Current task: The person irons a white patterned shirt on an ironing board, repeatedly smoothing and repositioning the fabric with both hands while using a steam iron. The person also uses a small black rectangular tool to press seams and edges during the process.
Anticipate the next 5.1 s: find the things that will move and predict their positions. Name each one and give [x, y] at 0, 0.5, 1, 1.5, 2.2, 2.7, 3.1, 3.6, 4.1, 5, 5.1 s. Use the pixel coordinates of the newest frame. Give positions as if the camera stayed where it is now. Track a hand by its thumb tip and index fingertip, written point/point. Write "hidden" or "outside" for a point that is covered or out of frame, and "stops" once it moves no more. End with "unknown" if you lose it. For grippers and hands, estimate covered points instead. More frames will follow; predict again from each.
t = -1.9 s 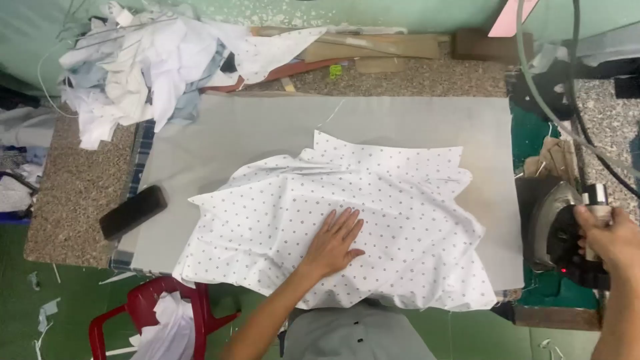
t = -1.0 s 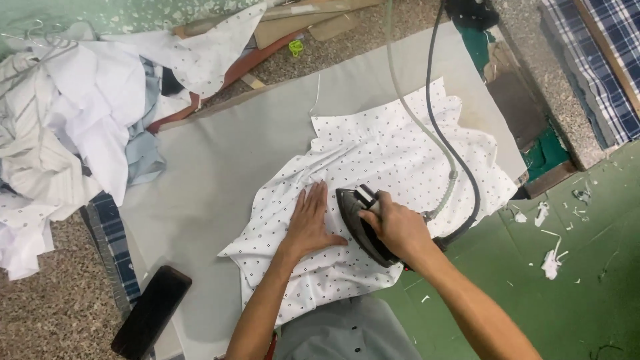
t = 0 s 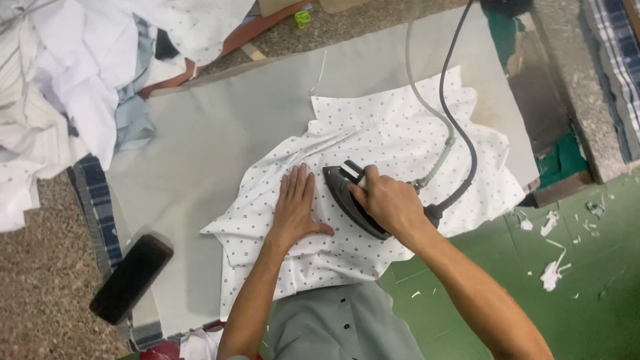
steam iron: [360, 200] [394, 171] [396, 212] [447, 237] [422, 180] [368, 194] [457, 179] [564, 106] [551, 109] stops
black rectangular pressing block: [132, 278] [132, 278] [132, 278] [147, 285] [381, 261] [383, 264] [379, 256] [390, 193] [392, 195] [174, 190] [174, 190]
left hand: [338, 234]/[313, 174] [341, 230]/[312, 175] [209, 212]/[175, 198] [166, 285]/[130, 282] [398, 254]/[383, 238] [399, 258]/[384, 245] [393, 258]/[385, 238] [394, 212]/[393, 185] [397, 214]/[402, 193] [262, 206]/[253, 208] [256, 192]/[245, 197]
right hand: [353, 186]/[370, 179] [384, 162]/[395, 151] [392, 241]/[384, 218] [448, 244]/[438, 217] [415, 198]/[411, 173] [355, 221]/[363, 194] [448, 171]/[457, 161] [579, 72]/[591, 84] [561, 135]/[599, 97] [389, 159]/[393, 162] [405, 145]/[407, 150]

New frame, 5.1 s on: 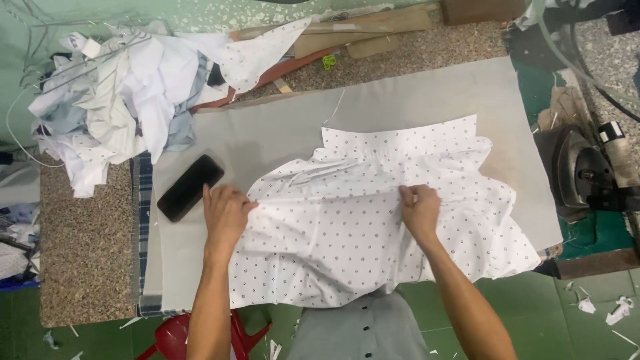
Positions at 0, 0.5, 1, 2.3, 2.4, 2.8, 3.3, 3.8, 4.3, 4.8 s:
steam iron: [586, 172] [586, 172] [586, 172] [586, 172] [586, 172] [586, 172] [607, 180] [398, 235] [323, 236] [322, 236]
black rectangular pressing block: [190, 187] [190, 187] [190, 187] [202, 204] [222, 215] [398, 250] [310, 253] [298, 292] [292, 277] [292, 274]
left hand: [257, 203]/[248, 205] [343, 241]/[329, 213] [336, 256]/[324, 224] [212, 210]/[193, 191] [228, 222]/[207, 205] [400, 272]/[395, 242] [327, 256]/[305, 238] [328, 296]/[306, 278] [316, 292]/[302, 269] [317, 290]/[299, 265]
right hand: [405, 185]/[408, 190] [432, 190]/[449, 175] [386, 235]/[400, 211] [480, 261]/[498, 250] [534, 240]/[554, 229] [622, 197]/[625, 183] [605, 152]/[614, 147] [405, 226]/[413, 201] [318, 228]/[337, 221] [318, 224]/[336, 219]

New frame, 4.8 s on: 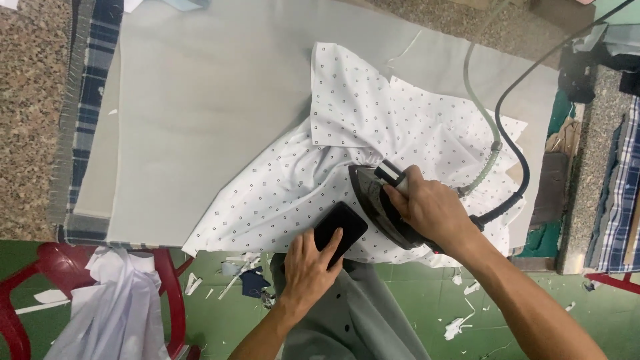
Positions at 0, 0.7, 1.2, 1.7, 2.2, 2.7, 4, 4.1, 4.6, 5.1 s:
steam iron: [390, 205] [394, 207] [467, 222] [495, 215] [449, 207] [434, 193] [561, 191] stops
black rectangular pressing block: [333, 237] [337, 239] [365, 216] [373, 198] [365, 257] [361, 255] [422, 210] [398, 176] [239, 25] [231, 13]
left hand: [340, 255]/[341, 227] [341, 254]/[345, 231] [372, 233]/[364, 206] [379, 210]/[373, 186] [372, 266]/[368, 248] [368, 268]/[367, 251] [433, 224]/[441, 200] [408, 193]/[420, 168] [267, 36]/[267, 5] [348, 113]/[348, 114]
right hand: [388, 189]/[410, 190] [391, 193]/[408, 187] [474, 221]/[481, 197] [500, 215]/[512, 197] [444, 217]/[450, 198] [420, 217]/[427, 186] [565, 203]/[595, 192] [555, 221]/[602, 200] [457, 272]/[487, 259] [380, 257]/[382, 253]

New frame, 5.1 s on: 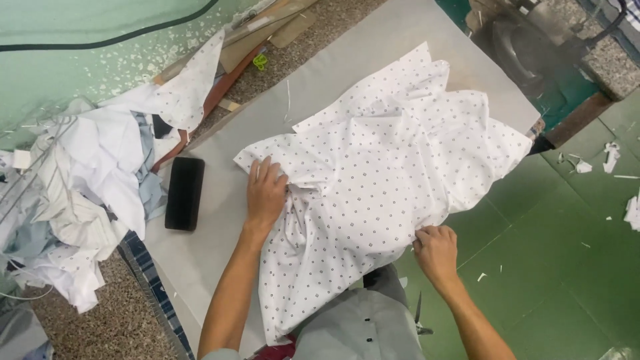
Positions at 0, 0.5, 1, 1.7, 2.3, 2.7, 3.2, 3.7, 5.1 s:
white patterned shirt: [370, 185] [325, 232] [338, 215] [342, 208] [337, 209] stops
steam iron: [525, 48] [525, 48] [525, 48] [525, 48] [525, 48] [525, 46] [443, 119] [329, 184] [522, 47]
left hand: [284, 180]/[284, 180] [163, 305]/[145, 278] [303, 171]/[292, 149] [381, 237]/[359, 214] [427, 186]/[394, 169] [425, 198]/[391, 189] [366, 224]/[330, 218] [364, 215]/[325, 211] [355, 192]/[325, 179]
right hand: [415, 241]/[415, 236] [372, 327]/[369, 312] [438, 184]/[458, 162] [435, 186]/[444, 155] [543, 67]/[574, 22] [523, 38]/[538, 17] [449, 110]/[445, 86] [308, 180]/[320, 165] [520, 12]/[538, 17]

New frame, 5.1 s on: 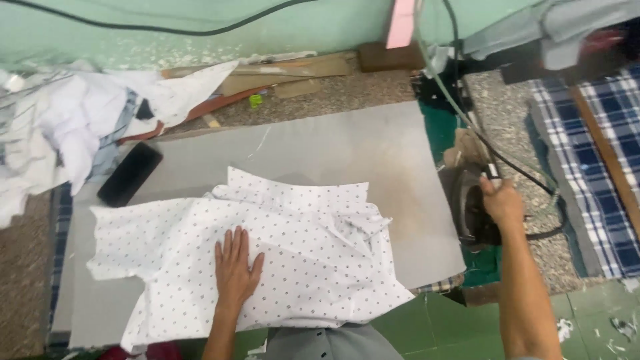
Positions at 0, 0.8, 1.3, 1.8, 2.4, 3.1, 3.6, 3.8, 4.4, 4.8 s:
white patterned shirt: [255, 260] [255, 260] [255, 260] [254, 252] [259, 249] [258, 251] [253, 259] [247, 260] [243, 252] [234, 254]
black rectangular pressing block: [130, 174] [152, 170] [188, 138] stops
left hand: [261, 255]/[244, 229] [163, 185]/[154, 165] [214, 187]/[203, 178] [159, 188]/[155, 194] [213, 185]/[208, 163] [190, 245]/[187, 243] [174, 289]/[177, 270] [227, 286]/[235, 269] [286, 281]/[296, 250] [314, 274]/[309, 245]
right hand: [484, 177]/[501, 188] [348, 311]/[366, 304] [299, 327]/[322, 320] [368, 248]/[368, 258] [262, 331]/[297, 316] [275, 341]/[281, 338] outside [271, 323]/[275, 319] [321, 288]/[329, 280] [468, 229]/[505, 216]

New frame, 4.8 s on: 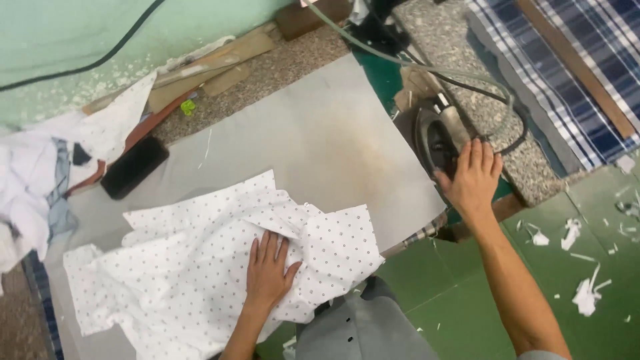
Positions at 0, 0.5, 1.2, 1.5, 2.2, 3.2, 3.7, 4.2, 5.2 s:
white patterned shirt: [220, 270] [220, 270] [220, 270] [220, 270] [220, 270] [220, 270] [220, 270] [220, 270] [239, 248]
steam iron: [440, 142] [446, 144] [312, 243] [244, 275] [263, 295] [293, 264] [391, 159] [382, 141] [382, 141]
left hand: [299, 262]/[286, 236] [333, 285]/[304, 263] [250, 277]/[219, 259] [231, 279]/[201, 260] [190, 344]/[162, 319] [226, 332]/[191, 329] [257, 274]/[218, 275] [200, 230]/[183, 219] [146, 249]/[126, 254]
right hand: [435, 168]/[467, 143] [444, 119]/[450, 122] [297, 244]/[306, 215] [214, 277]/[233, 258] [228, 300]/[253, 278] [265, 287]/[278, 265] [363, 144]/[391, 139] [385, 151]/[365, 131] [293, 327]/[311, 302]

